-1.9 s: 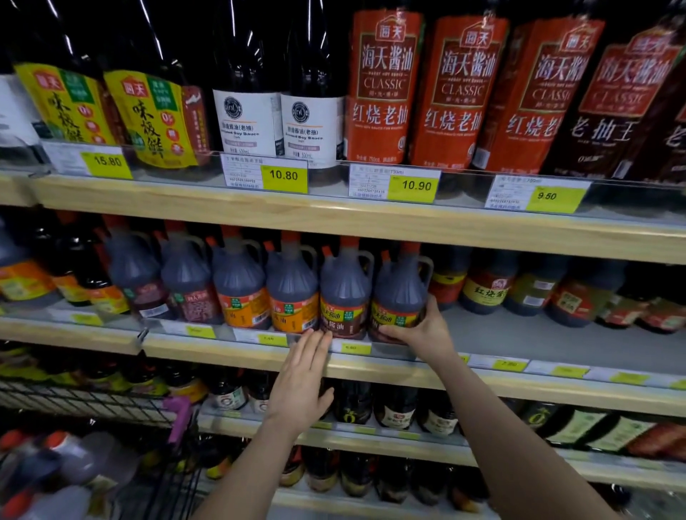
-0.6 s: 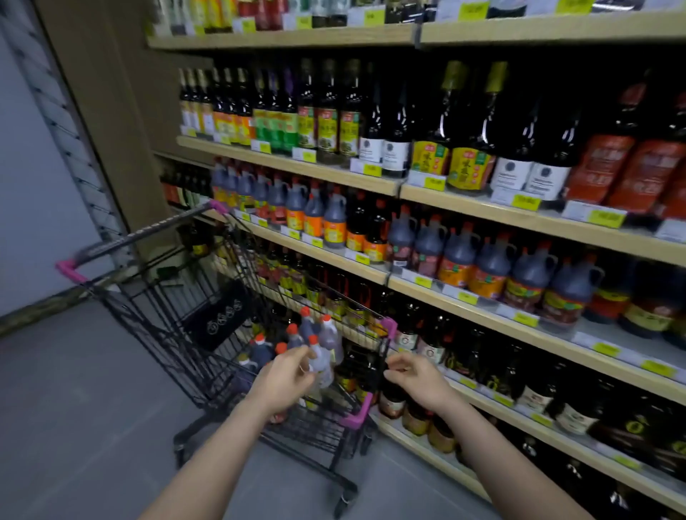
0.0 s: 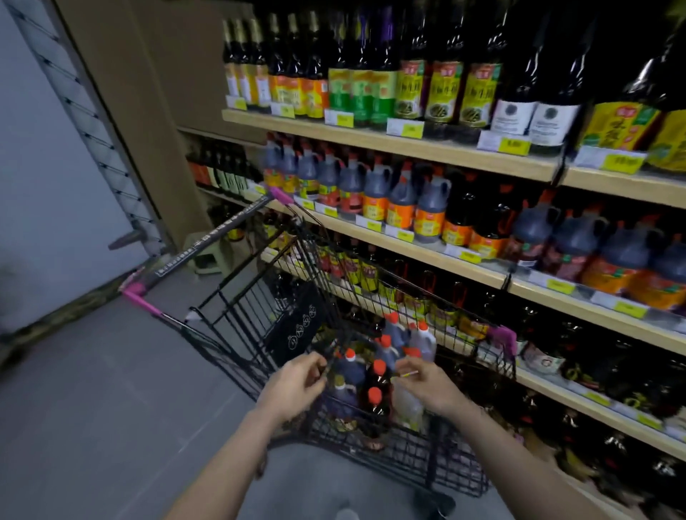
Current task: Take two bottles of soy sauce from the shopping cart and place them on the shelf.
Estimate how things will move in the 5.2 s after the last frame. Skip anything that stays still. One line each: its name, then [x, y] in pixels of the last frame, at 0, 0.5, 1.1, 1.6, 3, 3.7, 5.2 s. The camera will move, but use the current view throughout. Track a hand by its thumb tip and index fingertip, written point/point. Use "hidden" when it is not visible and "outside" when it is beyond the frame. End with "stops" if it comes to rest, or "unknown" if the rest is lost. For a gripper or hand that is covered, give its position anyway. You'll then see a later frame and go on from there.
soy sauce jug with red and yellow label: [350, 368] [350, 368] [345, 357] [346, 293] [414, 327] [422, 298] outside
gold-capped soy sauce jug: [341, 399] [341, 399] [341, 399] [341, 399] [349, 386] [362, 300] outside
left hand: [326, 376]/[325, 365] [323, 326]/[326, 320] [325, 352]/[327, 344] [345, 336]/[351, 310] [354, 367]/[356, 365] [368, 275]/[367, 276] outside
right hand: [394, 379]/[395, 372] [359, 340]/[366, 336] [347, 359]/[352, 358] [355, 272]/[359, 273] [407, 350]/[423, 340] [416, 320]/[442, 317] outside

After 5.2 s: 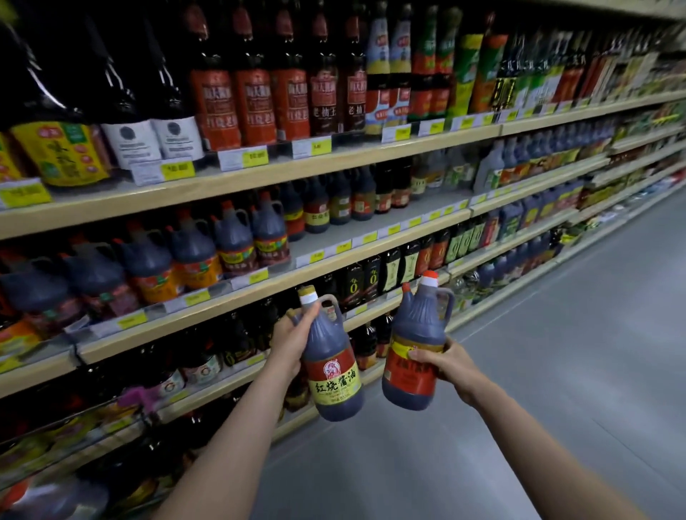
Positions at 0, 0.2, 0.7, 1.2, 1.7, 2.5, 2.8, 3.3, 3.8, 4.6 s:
soy sauce jug with red and yellow label: [415, 345] [419, 304] [411, 245] [341, 211] [305, 220] stops
gold-capped soy sauce jug: [330, 359] [347, 318] [379, 283] [331, 275] [298, 279] [340, 241] [374, 228] [388, 219] [365, 198] [336, 212]
left hand: [321, 304]/[320, 312] [334, 273]/[333, 282] [343, 254]/[342, 261] [297, 247]/[296, 255] [267, 257]/[268, 261] [309, 218]/[310, 221] [344, 200]/[340, 201] [397, 254]/[368, 247] [347, 249]/[318, 233] [323, 265]/[311, 248]
right hand: [408, 357]/[411, 334] [414, 311]/[414, 298] [411, 260]/[403, 240] [341, 230]/[337, 201] [305, 237]/[304, 214] [348, 252]/[330, 235] [369, 258]/[351, 237] [383, 241]/[369, 225] [358, 221]/[356, 194] [334, 234]/[332, 212]

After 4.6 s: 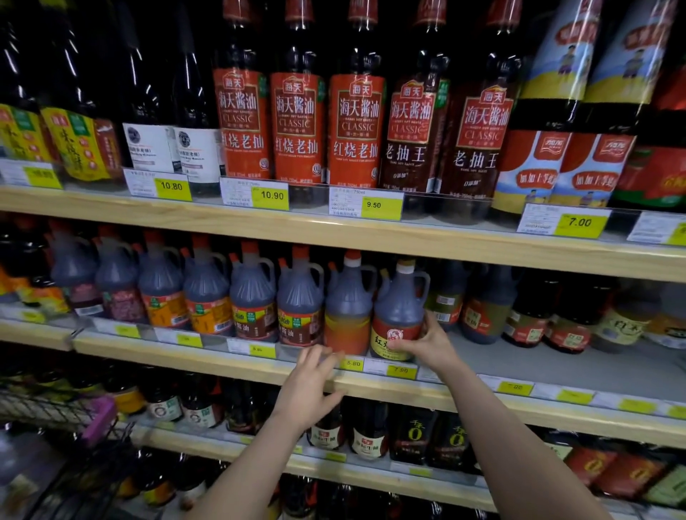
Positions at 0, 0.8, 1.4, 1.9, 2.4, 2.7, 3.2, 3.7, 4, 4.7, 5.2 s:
red-capped soy sauce jug with olive label: outside outside outside outside outside outside outside outside outside outside [17, 472]
left hand: [345, 384]/[343, 348] [249, 430]/[237, 420] outside outside outside outside outside outside outside outside outside
right hand: [386, 346]/[407, 310] [359, 397]/[358, 393] outside outside outside outside outside outside outside outside outside

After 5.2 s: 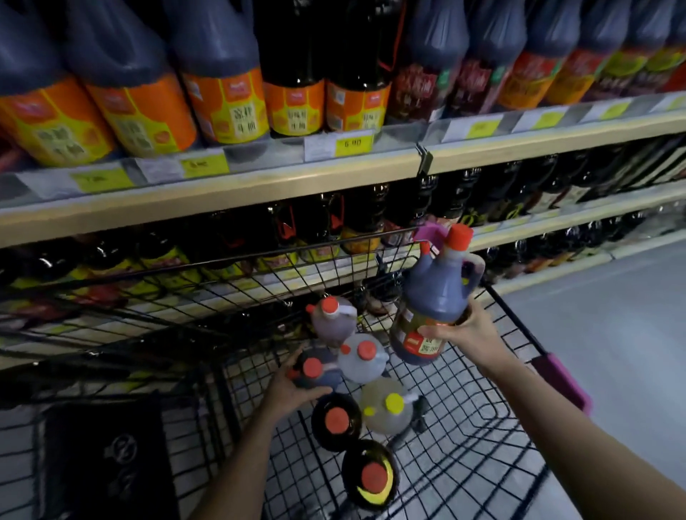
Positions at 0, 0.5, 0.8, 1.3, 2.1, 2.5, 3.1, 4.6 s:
red-capped soy sauce jug with olive label: [433, 300] [459, 286] [561, 275] outside outside outside outside outside
red-capped soy sauce jug with olive label: [316, 369] [287, 350] [325, 308] outside outside outside outside outside
left hand: [326, 395]/[312, 353] [306, 347]/[285, 337] [348, 295]/[316, 289] outside outside outside outside outside
right hand: [421, 338]/[427, 300] [450, 324]/[453, 287] [576, 322]/[559, 277] outside outside outside outside outside

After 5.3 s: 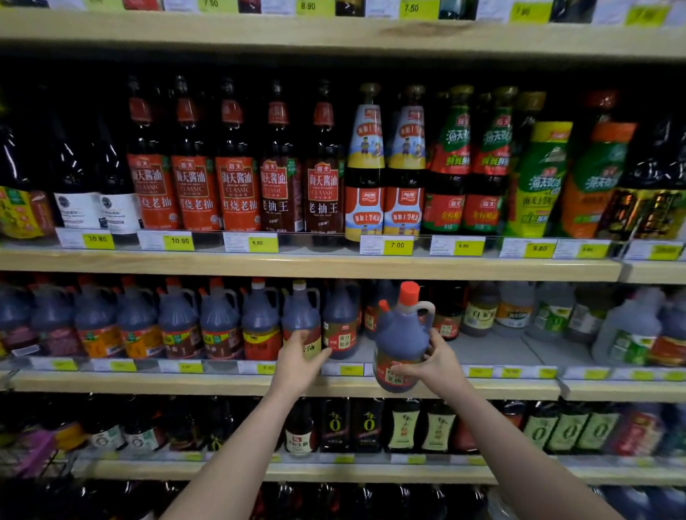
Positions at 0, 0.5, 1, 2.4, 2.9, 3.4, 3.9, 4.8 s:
red-capped soy sauce jug with olive label: [401, 340] [389, 323] [381, 323] hidden hidden hidden hidden hidden
left hand: [330, 346]/[310, 333] [307, 339]/[284, 325] [309, 340]/[284, 328] outside outside outside outside outside
right hand: [393, 371]/[409, 328] [381, 346]/[398, 319] [378, 351]/[393, 323] outside outside outside outside outside

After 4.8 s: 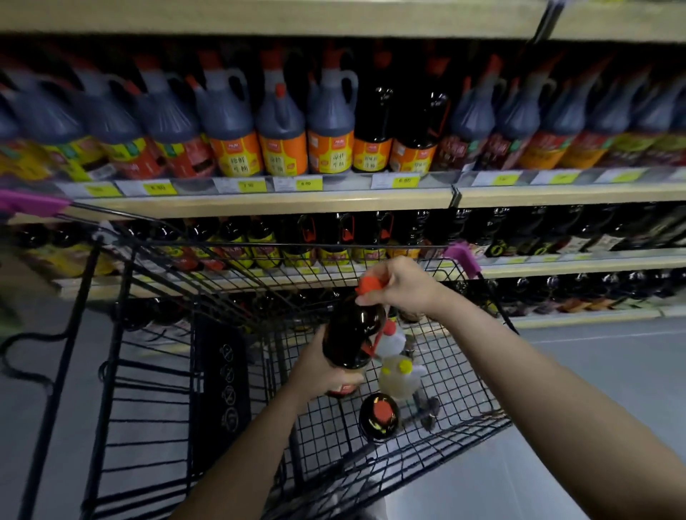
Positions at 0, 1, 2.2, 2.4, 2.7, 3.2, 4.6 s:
dark soy sauce bottle with red cap: [352, 336] [480, 339] [554, 353] [636, 374] outside outside outside
dark soy sauce bottle with red cap: [379, 416] [380, 413] [416, 325] [507, 335] outside outside outside
left hand: [364, 379]/[349, 326] [394, 430]/[386, 396] [429, 264]/[423, 270] [530, 262]/[519, 268] outside outside outside
right hand: [355, 301]/[366, 297] [461, 346]/[484, 321] [559, 366]/[582, 329] [667, 397]/[669, 345] outside outside outside

